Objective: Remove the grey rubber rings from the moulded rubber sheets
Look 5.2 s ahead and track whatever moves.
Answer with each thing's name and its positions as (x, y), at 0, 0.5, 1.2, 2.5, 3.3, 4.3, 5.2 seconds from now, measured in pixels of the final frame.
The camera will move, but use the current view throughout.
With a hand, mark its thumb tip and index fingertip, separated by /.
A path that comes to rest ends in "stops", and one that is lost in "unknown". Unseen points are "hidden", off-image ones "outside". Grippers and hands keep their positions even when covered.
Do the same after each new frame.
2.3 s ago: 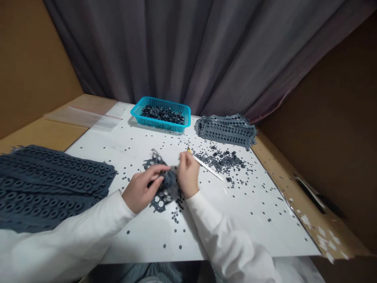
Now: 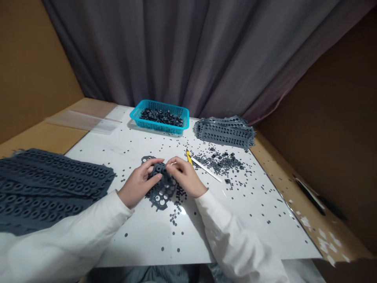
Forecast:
grey rubber sheet with emptied holes: (160, 186) (158, 188) (163, 183) (151, 182) (149, 185) (151, 183) (147, 180)
left hand: (163, 174)/(164, 161) (160, 172)/(162, 161) (159, 171)/(159, 159) (148, 166)/(149, 158) (146, 167)/(146, 162) (149, 172)/(147, 173) (140, 161)/(138, 159)
right hand: (168, 165)/(168, 168) (160, 176)/(166, 173) (163, 166)/(171, 173) (154, 165)/(159, 169) (150, 170)/(156, 172) (154, 168)/(155, 171) (173, 142)/(172, 146)

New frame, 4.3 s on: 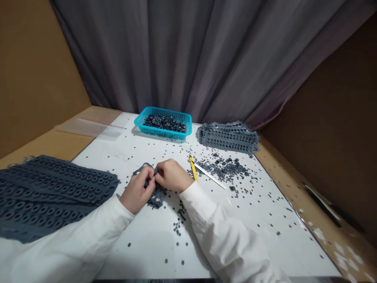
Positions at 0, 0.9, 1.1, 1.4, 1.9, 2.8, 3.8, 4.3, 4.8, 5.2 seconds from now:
grey rubber sheet with emptied holes: (155, 190) (151, 187) (152, 183) (155, 187) (155, 185) (147, 200) (161, 176) (155, 184) (157, 173) (156, 180)
handful of small grey rubber rings: hidden (180, 149) (173, 152) (171, 157) (170, 163) hidden (178, 120) (171, 121) hidden hidden
left hand: (153, 179)/(151, 180) (144, 168)/(142, 166) (146, 168)/(144, 166) (149, 172)/(147, 168) (148, 173)/(145, 169) (148, 171)/(143, 172) (145, 166)/(146, 155) (146, 166)/(146, 161) (151, 169)/(146, 151) (154, 169)/(149, 153)
right hand: (158, 175)/(159, 177) (177, 149)/(175, 153) (174, 152)/(171, 156) (171, 156)/(168, 159) (171, 163)/(164, 162) (148, 174)/(158, 180) (173, 113)/(174, 118) (165, 109)/(169, 121) (174, 111)/(172, 115) (156, 167)/(153, 159)

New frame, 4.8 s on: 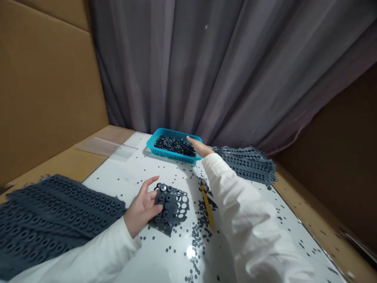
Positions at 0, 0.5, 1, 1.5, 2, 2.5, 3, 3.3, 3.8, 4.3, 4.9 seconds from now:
grey rubber sheet with emptied holes: (169, 207) (168, 216) (158, 247) (159, 217) (164, 230) (154, 195) (145, 212) (156, 214) (158, 233) (159, 221) (157, 235)
left hand: (164, 203)/(158, 177) (167, 203)/(161, 180) (169, 212)/(169, 200) (152, 189)/(151, 182) (163, 200)/(160, 195) (145, 177)/(139, 174) (139, 183)/(135, 178) (153, 195)/(149, 182) (157, 207)/(156, 196) (151, 201)/(152, 191) (157, 212)/(156, 200)
right hand: (186, 135)/(184, 139) (169, 201)/(167, 191) (165, 215)/(178, 222) (184, 190)/(175, 198) (167, 202)/(179, 212) (148, 162)/(152, 173) (185, 144)/(186, 144) (174, 154)/(175, 149) (157, 203)/(165, 209) (172, 187)/(168, 191) (159, 210)/(167, 216)

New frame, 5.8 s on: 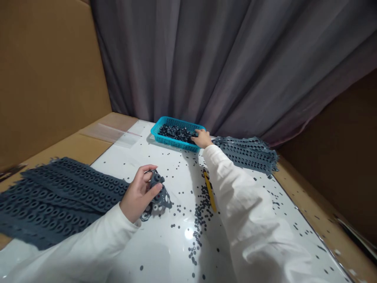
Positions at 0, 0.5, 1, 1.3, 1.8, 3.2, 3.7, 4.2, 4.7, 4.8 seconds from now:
grey rubber sheet with emptied holes: (158, 193) (153, 190) (157, 199) (164, 194) (167, 201) (160, 202) (154, 196) (154, 193) (147, 191) (149, 191)
left hand: (161, 181)/(156, 169) (163, 195)/(162, 177) (159, 185)/(156, 174) (161, 183)/(159, 170) (161, 190)/(162, 181) (159, 194)/(154, 188) (157, 187)/(149, 178) (155, 180)/(146, 176) (146, 176)/(139, 173) (148, 176)/(143, 171)
right hand: (191, 136)/(193, 131) (157, 195)/(165, 193) (185, 148)/(185, 156) (166, 176)/(168, 183) (162, 185)/(172, 191) (166, 176)/(171, 181) (163, 183)/(165, 186) (158, 167)/(162, 175) (186, 132)/(185, 134) (193, 133)/(193, 132)

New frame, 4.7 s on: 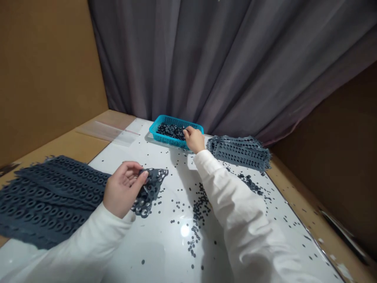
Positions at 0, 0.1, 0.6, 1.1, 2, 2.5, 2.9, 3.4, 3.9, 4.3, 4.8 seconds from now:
grey rubber sheet with emptied holes: (150, 189) (151, 189) (154, 193) (151, 203) (154, 200) (151, 192) (152, 197) (149, 199) (244, 180) (237, 158) (241, 151)
left hand: (148, 175)/(141, 172) (151, 175)/(145, 170) (155, 181)/(152, 171) (144, 185)/(141, 183) (149, 186)/(145, 176) (146, 180)/(138, 175) (142, 177)/(139, 171) (152, 177)/(150, 174) (313, 126)/(319, 116) (252, 123)/(251, 118) (213, 131)/(208, 118)
right hand: (185, 131)/(185, 133) (193, 132)/(192, 132) (159, 173)/(164, 166) (184, 148)/(185, 162) (160, 179)/(164, 181) (153, 161)/(157, 171) (186, 131)/(185, 132) (192, 142)/(189, 141) (223, 195)/(209, 199) (299, 183)/(294, 180) (297, 155)/(295, 150)

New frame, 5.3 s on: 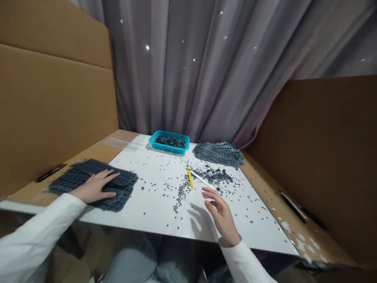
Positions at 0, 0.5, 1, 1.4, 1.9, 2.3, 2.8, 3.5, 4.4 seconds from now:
grey rubber sheet full of rings: (105, 174) (104, 171) (144, 157) (150, 179) (145, 180) (151, 177) (166, 135) (168, 175) (169, 178)
left hand: (115, 191)/(118, 175) (121, 174)/(121, 174) (154, 154)/(153, 156) (163, 177)/(166, 173) (161, 175)/(159, 174) (168, 173)/(165, 174) (168, 130)/(166, 126) (169, 181)/(169, 182) (170, 188)/(169, 189)
right hand: (206, 199)/(202, 195) (210, 183)/(207, 180) (231, 156)/(233, 157) (231, 156)/(232, 157) (234, 153)/(237, 151) (186, 172)/(187, 165) (181, 162)/(184, 155) (176, 179)/(175, 173) (175, 186)/(174, 185)

